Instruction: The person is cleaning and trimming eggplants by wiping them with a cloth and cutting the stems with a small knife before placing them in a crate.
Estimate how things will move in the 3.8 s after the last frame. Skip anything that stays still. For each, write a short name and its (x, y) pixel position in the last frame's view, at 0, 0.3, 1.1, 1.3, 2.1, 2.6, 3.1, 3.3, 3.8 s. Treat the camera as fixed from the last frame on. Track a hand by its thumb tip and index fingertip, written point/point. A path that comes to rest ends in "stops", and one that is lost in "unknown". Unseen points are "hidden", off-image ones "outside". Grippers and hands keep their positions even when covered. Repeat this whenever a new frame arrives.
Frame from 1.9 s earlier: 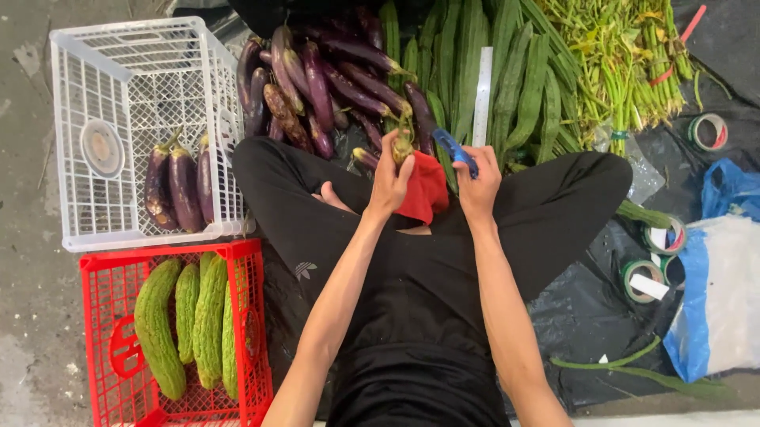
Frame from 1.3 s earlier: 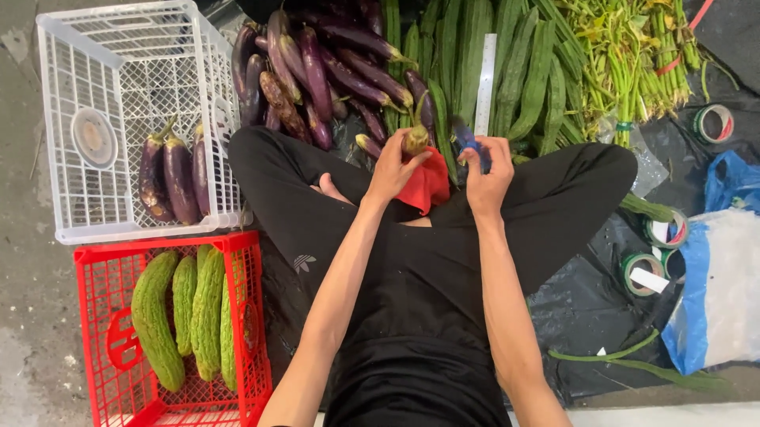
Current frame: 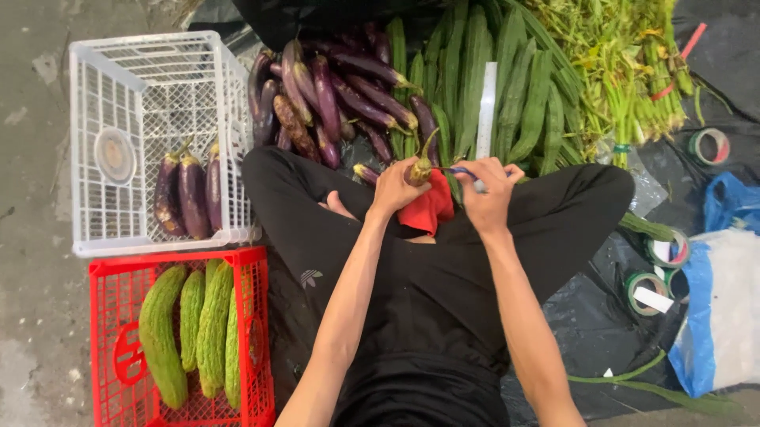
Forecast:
small blue-handled knife: (462, 174) (470, 164) (473, 163) (470, 164) (456, 164) (457, 172) (453, 180) stops
right hand: (449, 172)/(452, 167) (454, 155)/(455, 159) (450, 158)/(451, 157) (451, 159)/(451, 160) (440, 164)/(445, 160) (446, 174)/(448, 160) (435, 184)/(441, 171) stops

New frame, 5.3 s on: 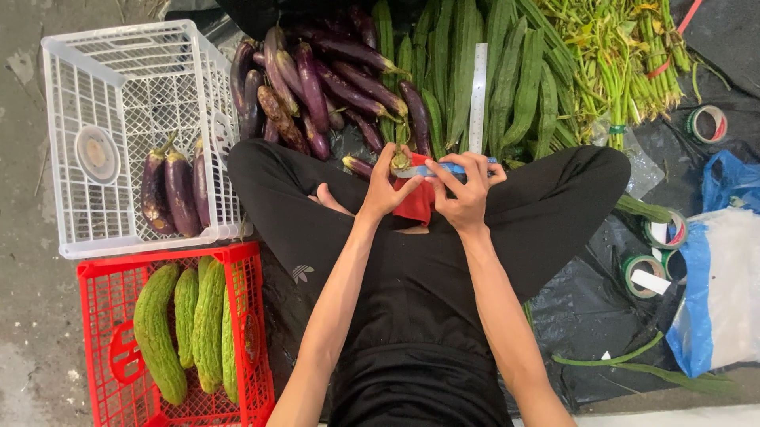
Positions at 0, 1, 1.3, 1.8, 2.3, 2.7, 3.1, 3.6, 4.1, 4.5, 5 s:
small blue-handled knife: (437, 170) (440, 169) (441, 169) (452, 168) (444, 164) (441, 169) (443, 170) (443, 171) (428, 172) (438, 169) (431, 169)
right hand: (425, 172)/(422, 161) (429, 171)/(422, 161) (430, 171)/(424, 161) (441, 172)/(443, 158) (435, 161)/(436, 158) (434, 163)/(428, 162) (446, 159)/(431, 166) (435, 166)/(430, 166) (419, 174)/(422, 167) (430, 169)/(430, 165) (421, 170)/(423, 164)

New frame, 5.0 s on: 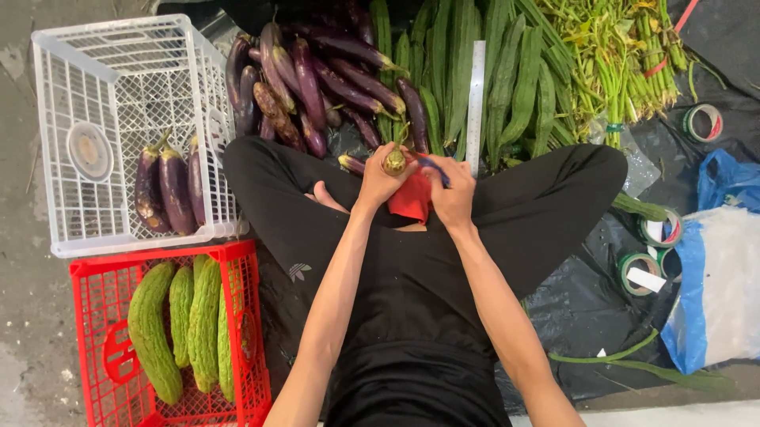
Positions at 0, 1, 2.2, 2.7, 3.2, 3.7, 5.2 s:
purple eggplant with green stem: (394, 163) (393, 163) (400, 167) (398, 166) (400, 171) (409, 174) (408, 166)
small blue-handled knife: (430, 165) (429, 164) (445, 162) (434, 163) (430, 179) (438, 187) (438, 171)
left hand: (418, 165)/(408, 156) (415, 167)/(408, 155) (418, 169)/(408, 158) (417, 168)/(409, 156) (412, 179)/(410, 160) (417, 184)/(416, 163) (421, 173)/(412, 154)
right hand: (420, 167)/(422, 160) (424, 164)/(418, 153) (435, 154)/(425, 151) (430, 158)/(424, 155) (403, 183)/(416, 160) (413, 177)/(422, 169) (412, 167)/(428, 156)

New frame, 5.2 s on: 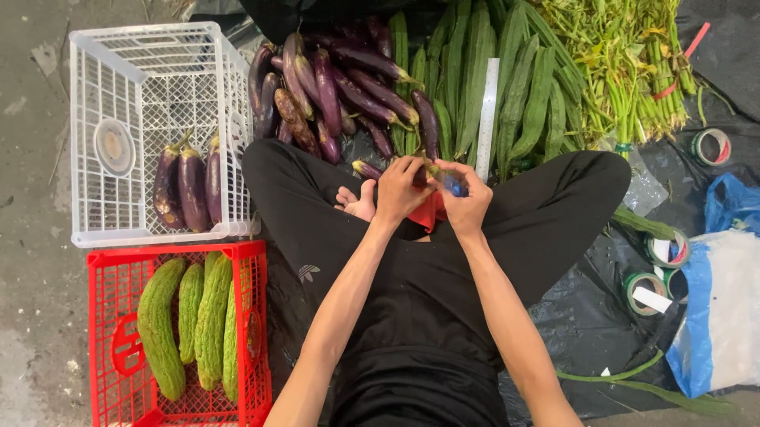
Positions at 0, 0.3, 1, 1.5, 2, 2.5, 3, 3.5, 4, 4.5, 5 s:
purple eggplant with green stem: (420, 177) (420, 177) (421, 178) (425, 177) (426, 176) (429, 171) (420, 160) (401, 156) (400, 167) (415, 159) (389, 162)
small blue-handled knife: (450, 181) (445, 184) (444, 184) (460, 185) (466, 185) (466, 183) (463, 166) (456, 173) (454, 175) (454, 175) (479, 167)
left hand: (434, 184)/(425, 165) (437, 182)/(425, 165) (437, 189)/(421, 168) (435, 190)/(430, 165) (433, 191)/(434, 162) (432, 183)/(433, 156) (428, 170)/(421, 144) (396, 162)/(405, 141) (397, 162)/(410, 160) (415, 156)/(428, 153) (375, 150)/(398, 151)
right hand: (425, 177)/(441, 166) (428, 178)/(440, 173) (435, 176)/(441, 168) (434, 175)/(447, 185) (446, 170)/(449, 175) (455, 167)/(446, 172) (445, 166)/(460, 150) (441, 168)/(444, 150) (436, 172)/(436, 169) (445, 178)/(446, 168) (463, 158)/(457, 156)

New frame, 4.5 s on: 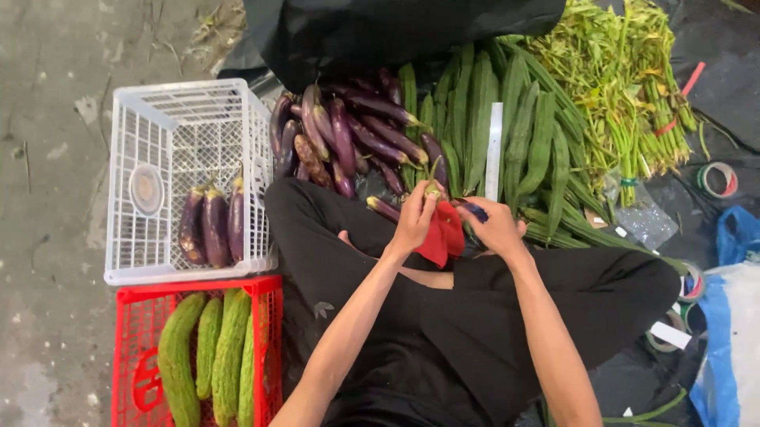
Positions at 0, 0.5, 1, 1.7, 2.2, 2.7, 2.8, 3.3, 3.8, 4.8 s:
purple eggplant with green stem: (431, 195) (406, 197) (411, 195) (409, 195) (415, 200) (411, 196) (406, 194) (424, 196) (429, 197) (423, 195)
small blue-handled knife: (470, 210) (494, 202) (495, 184) (471, 196) (471, 203) (468, 201) (471, 202) (487, 186) (473, 203) (463, 199)
left hand: (431, 192)/(443, 189) (394, 186)/(416, 187) (417, 197)/(419, 191) (410, 189)/(421, 192) (424, 197)/(424, 197) (416, 189)/(416, 172) (407, 186)/(405, 168) (439, 201)/(428, 186) (425, 189)/(423, 180) (420, 192)/(414, 180)
right hand: (462, 212)/(462, 203) (479, 194)/(472, 192) (489, 194)/(484, 190) (466, 195)/(466, 208) (465, 200)/(462, 203) (467, 200)/(465, 212) (467, 200)/(465, 210) (482, 190)/(481, 177) (451, 212)/(464, 181) (448, 202)/(466, 187)

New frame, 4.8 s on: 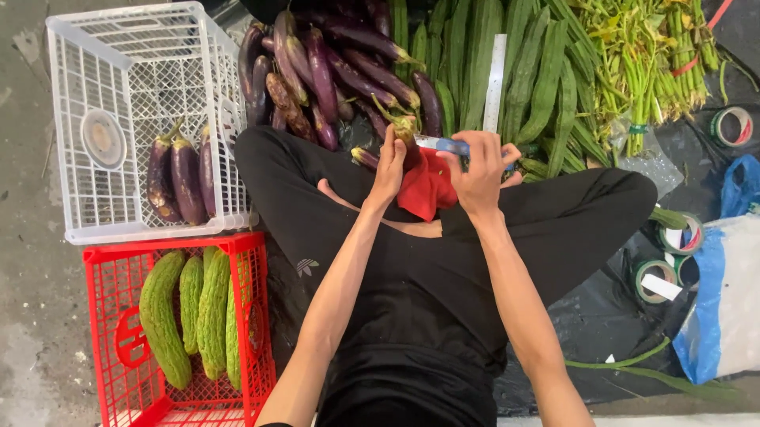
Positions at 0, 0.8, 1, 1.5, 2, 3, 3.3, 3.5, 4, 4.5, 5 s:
purple eggplant with green stem: (405, 140) (416, 142) (415, 142) (417, 140) (429, 162) (421, 142) (423, 141) (427, 152) (423, 142) (424, 142) (427, 150)
small blue-handled knife: (450, 146) (456, 149) (455, 150) (461, 147) (463, 145) (468, 147) (469, 146) (465, 143) (471, 145) (471, 145) (464, 148)
left hand: (401, 136)/(395, 121) (410, 142)/(414, 123) (408, 143)/(413, 125) (411, 138)/(416, 124) (425, 155)/(443, 147) (413, 142)/(418, 129) (420, 146)/(424, 129) (435, 153)/(435, 156) (419, 147)/(420, 130) (421, 149)/(420, 130) (434, 158)/(434, 139)
right hand: (432, 150)/(454, 132) (431, 151)/(439, 136) (433, 153)/(440, 137) (437, 149)/(444, 133) (438, 144)/(442, 129) (441, 152)/(443, 135) (443, 147)/(440, 132) (441, 143)/(438, 128) (447, 147)/(446, 132) (449, 143)/(449, 130) (440, 154)/(440, 136)

